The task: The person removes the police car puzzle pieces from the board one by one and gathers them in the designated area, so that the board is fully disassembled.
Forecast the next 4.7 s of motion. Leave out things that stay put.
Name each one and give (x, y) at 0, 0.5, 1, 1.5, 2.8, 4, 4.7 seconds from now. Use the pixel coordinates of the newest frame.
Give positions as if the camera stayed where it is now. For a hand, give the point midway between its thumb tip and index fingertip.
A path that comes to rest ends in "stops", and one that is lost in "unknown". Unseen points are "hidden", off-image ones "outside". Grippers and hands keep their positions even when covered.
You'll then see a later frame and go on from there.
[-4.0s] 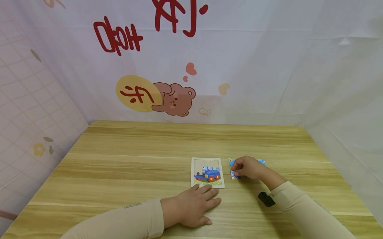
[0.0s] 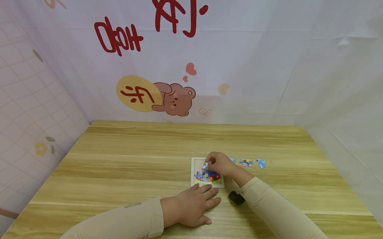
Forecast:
blue puzzle piece with cartoon eye: (206, 171) (207, 170) (207, 170) (208, 170) (235, 162) (248, 174) (248, 174)
right hand: (206, 167) (207, 168) (208, 170) (208, 170) (236, 158) (248, 171) (250, 174)

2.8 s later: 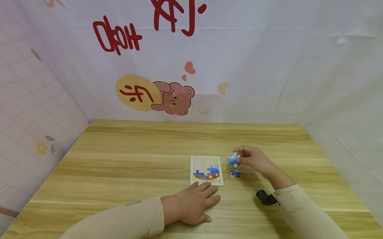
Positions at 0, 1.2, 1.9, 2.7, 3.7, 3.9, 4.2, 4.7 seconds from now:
blue puzzle piece with cartoon eye: (234, 160) (247, 172) stops
right hand: (235, 157) (247, 170) (249, 172) (249, 172) (250, 172) (248, 167) (236, 162) (220, 163)

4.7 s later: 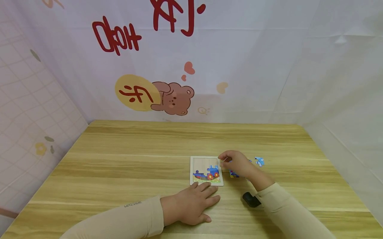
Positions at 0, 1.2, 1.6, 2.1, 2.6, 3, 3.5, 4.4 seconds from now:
blue puzzle piece with car rear: (213, 170) (212, 169) (212, 168) (212, 169) (212, 168) (217, 163) (243, 158) (261, 169)
right hand: (220, 163) (212, 171) (212, 171) (212, 170) (211, 169) (216, 163) (240, 156) (261, 170)

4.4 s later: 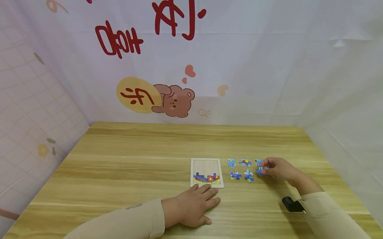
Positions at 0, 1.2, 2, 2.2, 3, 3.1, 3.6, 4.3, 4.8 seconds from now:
right hand: (261, 172) (264, 177) (264, 177) (264, 177) (255, 158) (251, 157) (229, 158) (210, 166) (202, 171)

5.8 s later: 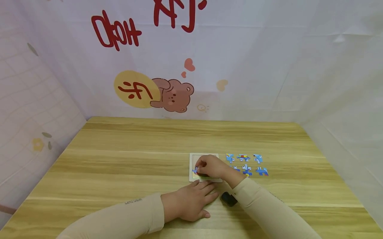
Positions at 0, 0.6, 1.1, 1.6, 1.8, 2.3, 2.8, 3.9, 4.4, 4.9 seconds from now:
corner puzzle piece with car bumper: (196, 173) (197, 172) (197, 170) (209, 165) (215, 165) (228, 171) (234, 178) (237, 183) stops
right hand: (197, 170) (196, 170) (198, 167) (211, 161) (215, 161) (229, 167) (234, 175) (236, 182) stops

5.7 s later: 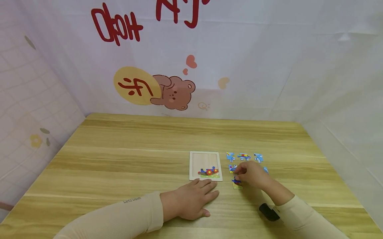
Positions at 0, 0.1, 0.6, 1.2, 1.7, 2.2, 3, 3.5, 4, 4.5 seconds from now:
edge puzzle piece with red wheel: (205, 173) (205, 173) (205, 173) (204, 173) (204, 173) (204, 173) (206, 172) (213, 168) (228, 167) (243, 169)
right hand: (236, 179) (235, 176) (215, 170) (204, 173) (203, 173) (204, 173) (205, 170) (213, 165) (228, 163) (242, 166)

